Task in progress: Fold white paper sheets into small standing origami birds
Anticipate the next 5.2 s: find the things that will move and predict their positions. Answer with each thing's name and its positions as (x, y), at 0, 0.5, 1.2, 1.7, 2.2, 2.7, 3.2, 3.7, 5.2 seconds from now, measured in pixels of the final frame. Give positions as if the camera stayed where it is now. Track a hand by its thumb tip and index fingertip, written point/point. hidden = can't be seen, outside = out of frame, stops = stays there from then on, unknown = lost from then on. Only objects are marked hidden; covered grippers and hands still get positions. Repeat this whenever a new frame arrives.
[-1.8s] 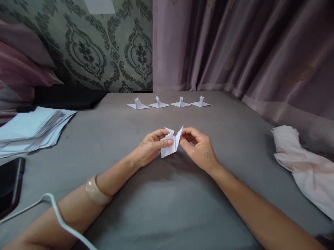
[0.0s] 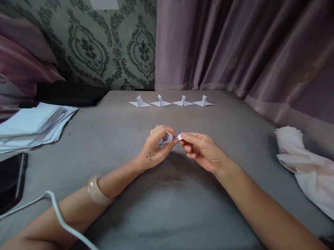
white origami bird: (169, 139) (168, 139) (171, 142) (169, 144) (167, 142) (177, 140) (173, 144) stops
left hand: (177, 140)/(176, 138) (177, 139)/(177, 136) (178, 140)/(179, 141) (175, 135)/(174, 139) (174, 131)/(173, 134) (177, 137)/(174, 129) (170, 139)/(164, 135) (165, 144)/(170, 145) (168, 138)/(166, 143)
right hand: (182, 134)/(181, 140) (180, 134)/(179, 138) (180, 138)/(181, 144) (179, 142)/(178, 142) (174, 145)/(178, 136) (178, 139)/(178, 139) (178, 143)/(181, 142) (178, 145)/(175, 145) (177, 142)/(177, 146)

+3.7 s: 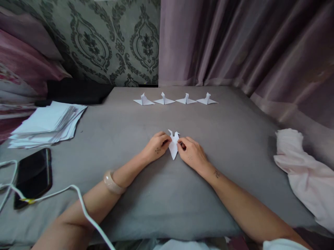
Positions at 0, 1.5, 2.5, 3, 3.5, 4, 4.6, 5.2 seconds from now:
white origami bird: (174, 144) (173, 143) (174, 144) (175, 144) (175, 142) (174, 141) (173, 143) (174, 136)
left hand: (168, 143)/(172, 144) (170, 138)/(168, 142) (169, 141)/(168, 143) (171, 145)/(177, 144) (171, 150)/(174, 148) (168, 152)/(169, 155) (170, 143)/(169, 145) (172, 147)/(176, 138)
right hand: (180, 144)/(177, 144) (179, 141)/(179, 145) (179, 142)/(180, 145) (179, 142)/(181, 145) (181, 148)/(174, 143) (181, 151)/(174, 144) (179, 143)/(180, 144) (177, 142)/(172, 139)

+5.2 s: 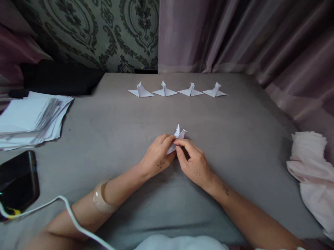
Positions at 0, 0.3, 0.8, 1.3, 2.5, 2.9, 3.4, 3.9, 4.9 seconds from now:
white origami bird: (176, 138) (172, 134) (177, 140) (176, 146) (175, 139) stops
left hand: (173, 150)/(178, 140) (168, 136)/(172, 134) (177, 140)/(175, 140) (170, 144)/(170, 146) (170, 143)/(171, 146) (170, 142)/(168, 146) (171, 143)/(168, 146) (172, 145)/(173, 145) (169, 147)/(167, 145)
right hand: (180, 148)/(174, 143) (190, 147)/(192, 141) (180, 141)/(180, 142) (181, 143)/(182, 143) (182, 144)/(181, 146) (182, 144)/(182, 147) (181, 144)/(182, 147) (182, 144)/(182, 144) (189, 147)/(185, 144)

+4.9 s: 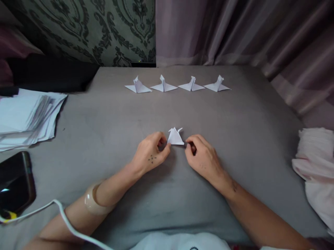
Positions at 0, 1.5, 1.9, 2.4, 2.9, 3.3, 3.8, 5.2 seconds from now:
white origami bird: (175, 138) (174, 144) (173, 145) (175, 142) (172, 141) (172, 137) (164, 134) (165, 139)
left hand: (169, 145)/(167, 143) (167, 145)/(169, 139) (166, 145)/(169, 140) (169, 143)/(172, 139) (171, 141)/(171, 141) (170, 138)/(170, 137) (163, 134)/(164, 130) (167, 134)/(168, 133)
right hand: (190, 145)/(186, 142) (180, 146)/(183, 137) (178, 149)/(175, 141) (179, 143)/(176, 144) (177, 142)/(177, 143) (178, 138)/(175, 137) (172, 132)/(168, 127) (164, 130)/(170, 130)

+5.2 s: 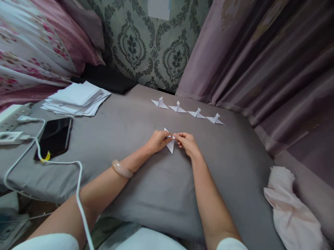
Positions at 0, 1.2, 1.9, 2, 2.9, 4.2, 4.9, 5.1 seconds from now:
white origami bird: (170, 142) (170, 138) (172, 140) (172, 140) (143, 99) stops
left hand: (173, 139)/(173, 139) (171, 135)/(171, 135) (172, 136)/(170, 139) (172, 136)/(170, 139) (142, 97)/(142, 99) (142, 100)/(138, 99) (99, 100)/(95, 98) (76, 95)/(72, 90)
right hand: (173, 134)/(176, 136) (175, 130)/(176, 136) (176, 131)/(175, 135) (176, 131)/(175, 135) (180, 129)/(177, 132) (178, 130)/(176, 133) (176, 133)/(175, 134) (175, 133)/(174, 134)

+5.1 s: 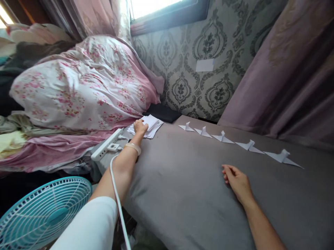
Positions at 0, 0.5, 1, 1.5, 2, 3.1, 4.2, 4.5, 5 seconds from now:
white paper sheet: hidden (149, 122) (149, 121) (174, 120) (227, 173) (230, 173) (215, 174) stops
left hand: (146, 125)/(144, 121) (150, 128)/(144, 124) (148, 124)/(144, 120) (176, 123)/(176, 118) (223, 170)/(220, 168) (213, 168)/(204, 144) (203, 171)/(198, 173) (203, 170)/(197, 173) (200, 171)/(199, 166)
right hand: (223, 166)/(221, 167) (222, 166)/(219, 167) (222, 166)/(219, 167) (223, 164)/(221, 166) (239, 179)/(238, 179) (239, 185)/(233, 178) (230, 181)/(233, 190) (230, 183)/(234, 190) (232, 185)/(225, 180)

